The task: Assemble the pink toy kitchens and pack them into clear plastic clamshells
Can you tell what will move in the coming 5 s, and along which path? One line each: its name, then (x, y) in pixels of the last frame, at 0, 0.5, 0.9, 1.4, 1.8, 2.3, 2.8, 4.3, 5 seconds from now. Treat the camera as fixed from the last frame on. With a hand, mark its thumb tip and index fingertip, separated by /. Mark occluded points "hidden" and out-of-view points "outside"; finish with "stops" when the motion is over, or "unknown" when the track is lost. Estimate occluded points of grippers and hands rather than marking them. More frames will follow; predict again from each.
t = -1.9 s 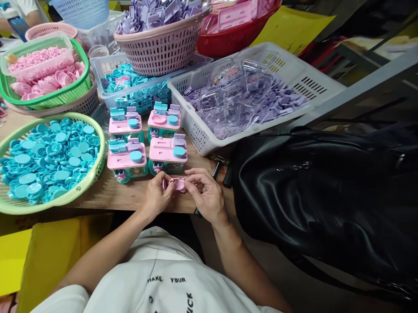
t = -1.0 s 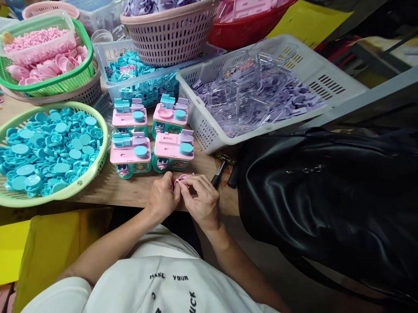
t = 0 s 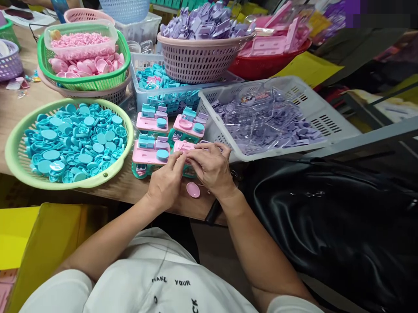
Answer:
pink oval toy sink: hidden hidden (182, 196) (184, 191) (186, 187) (194, 188) (193, 188) (189, 188) (145, 158)
left hand: (174, 171)/(184, 155) (176, 170)/(186, 158) (180, 197)/(184, 197) (186, 188)/(186, 194) (191, 184)/(190, 191) (208, 184)/(201, 193) (211, 184)/(199, 191) (183, 190)/(183, 191) (142, 163)/(145, 158)
right hand: (188, 158)/(185, 158) (194, 160)/(188, 158) (209, 190)/(208, 194) (211, 185)/(210, 189) (205, 190)/(201, 189) (208, 180)/(208, 181) (203, 189)/(200, 188) (190, 190)/(187, 190) (149, 164)/(149, 164)

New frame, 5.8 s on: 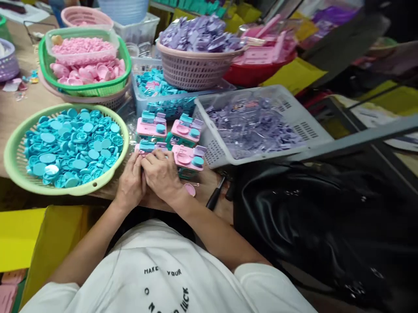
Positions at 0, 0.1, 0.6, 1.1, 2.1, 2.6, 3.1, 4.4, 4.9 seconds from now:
pink oval toy sink: (189, 190) (189, 190) (190, 187) (188, 191) (210, 188) (201, 192) (208, 188) (207, 182) (171, 132)
pink and teal toy kitchen: (149, 155) (151, 154) (161, 169) stops
left hand: (146, 173)/(145, 154) (148, 174)/(145, 154) (153, 181)/(152, 164) (184, 192)/(191, 189) (232, 178)/(213, 190) (214, 188)/(203, 196) (212, 185)/(207, 195) (207, 183)/(201, 186) (173, 125)/(174, 142)
right hand: (143, 164)/(142, 164) (142, 164)/(141, 162) (203, 186)/(198, 185) (207, 178)/(205, 182) (227, 177)/(230, 173) (214, 189)/(210, 190) (218, 181)/(212, 183) (216, 183)/(213, 183) (173, 142)/(170, 141)

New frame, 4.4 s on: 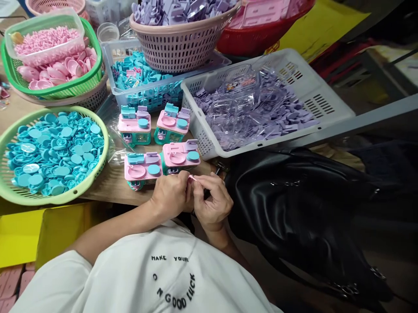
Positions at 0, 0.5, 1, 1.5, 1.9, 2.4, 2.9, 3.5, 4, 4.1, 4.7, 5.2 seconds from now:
pink oval toy sink: (191, 179) (142, 134) (125, 125) (129, 127) (132, 126) (133, 127) (132, 126) stops
clear plastic clamshell: hidden hidden hidden hidden hidden hidden hidden hidden (233, 95) (226, 96) (205, 101) (163, 166)
clear plastic bag: (117, 153) (117, 153) (117, 153) (117, 153) (117, 153) (117, 153) (117, 153) (122, 131) (102, 7) outside hidden hidden
left hand: (190, 180)/(187, 183) (139, 128)/(145, 145) (122, 125)/(120, 128) (125, 127)/(121, 123) (128, 127)/(124, 127) (128, 127)/(127, 128) (131, 125)/(128, 122) (112, 123)/(106, 128) unknown
right hand: (196, 182)/(192, 183) (143, 146)/(141, 144) (126, 128)/(130, 130) (130, 127)/(132, 130) (132, 126)/(136, 129) (133, 125)/(136, 129) (132, 127)/(134, 136) (169, 105)/(168, 104) (202, 109)/(220, 89) (208, 108)/(226, 85) (237, 82)/(221, 78) (160, 193)/(162, 126)

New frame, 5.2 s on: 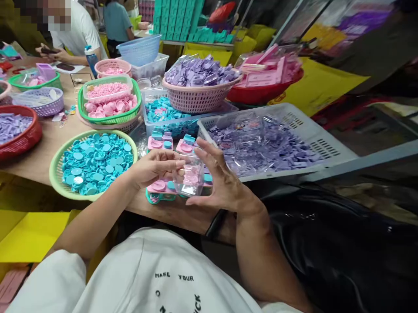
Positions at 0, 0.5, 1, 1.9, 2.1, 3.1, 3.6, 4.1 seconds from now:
pink oval toy sink: (157, 185) (157, 185) (170, 198) hidden hidden hidden hidden hidden
pink and teal toy kitchen: (162, 189) (162, 186) (169, 193) (174, 192) stops
clear plastic clamshell: (189, 176) (189, 176) (180, 188) (164, 189) stops
left hand: (190, 167)/(187, 166) (171, 167)/(168, 160) (168, 200)/(153, 173) (184, 211)/(163, 174) (184, 211)/(165, 174) stops
right hand: (183, 200)/(192, 147) (181, 192)/(189, 150) (171, 208)/(172, 164) (167, 202)/(149, 172) (168, 202)/(150, 173) (166, 203)/(149, 177) (166, 203)/(146, 179) (166, 204)/(152, 178)

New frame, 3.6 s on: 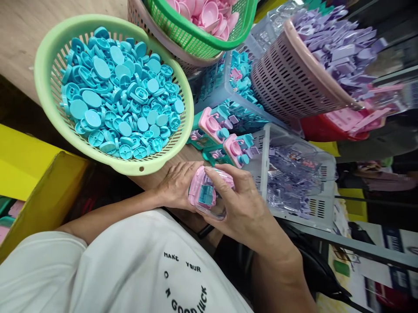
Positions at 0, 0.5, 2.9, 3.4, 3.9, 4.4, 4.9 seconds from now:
pink and teal toy kitchen: (205, 189) (204, 189) hidden (174, 152) (175, 143) (174, 146) (192, 146)
clear plastic clamshell: (212, 191) (211, 191) hidden (190, 153) (192, 143) (193, 146) (204, 145)

